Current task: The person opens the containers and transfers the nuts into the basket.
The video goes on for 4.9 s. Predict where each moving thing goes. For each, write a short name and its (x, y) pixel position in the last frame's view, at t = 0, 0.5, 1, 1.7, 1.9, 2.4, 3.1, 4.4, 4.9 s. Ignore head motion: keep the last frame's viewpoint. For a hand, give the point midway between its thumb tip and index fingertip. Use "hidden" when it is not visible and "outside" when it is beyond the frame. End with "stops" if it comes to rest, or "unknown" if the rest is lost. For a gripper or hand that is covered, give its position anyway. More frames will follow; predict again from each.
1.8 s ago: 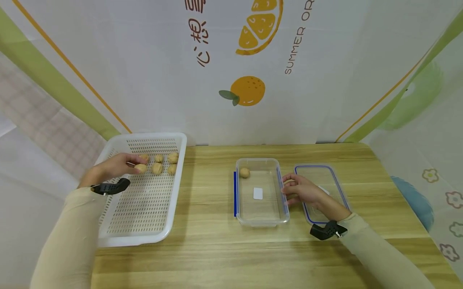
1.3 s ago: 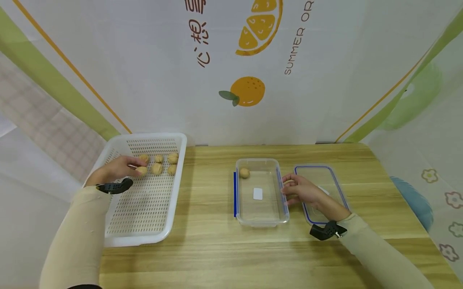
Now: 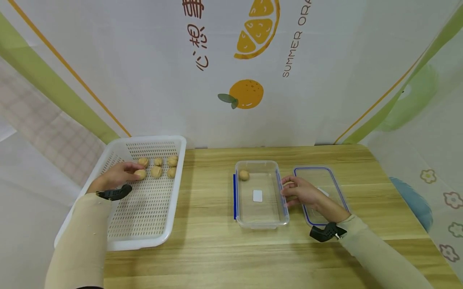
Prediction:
left hand: (138, 173) (137, 172) (134, 166) (131, 158) (135, 155) (150, 155) (183, 163) (244, 175) (255, 174)

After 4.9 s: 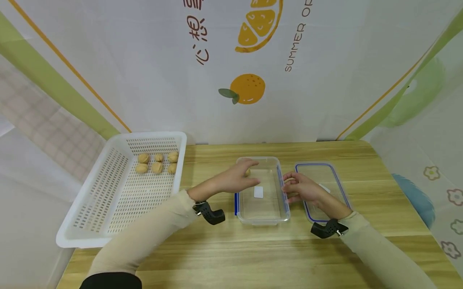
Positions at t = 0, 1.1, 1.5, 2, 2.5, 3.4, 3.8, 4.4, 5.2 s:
tan walnut: (247, 172) hidden hidden hidden (262, 175) (266, 174) (268, 171) (265, 166) (234, 154)
left hand: (256, 171) (254, 181) (250, 179) (252, 175) (258, 175) (264, 176) (267, 173) (263, 170) (232, 157)

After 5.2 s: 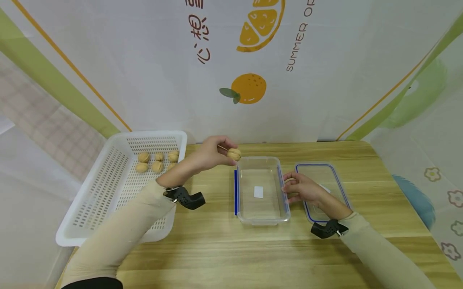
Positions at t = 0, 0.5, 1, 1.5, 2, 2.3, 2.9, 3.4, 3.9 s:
tan walnut: (234, 154) (209, 152) (188, 156) (165, 161) (158, 167) (161, 172) (169, 182) stops
left hand: (233, 157) (207, 155) (186, 158) (165, 163) (157, 168) (160, 173) (167, 185) stops

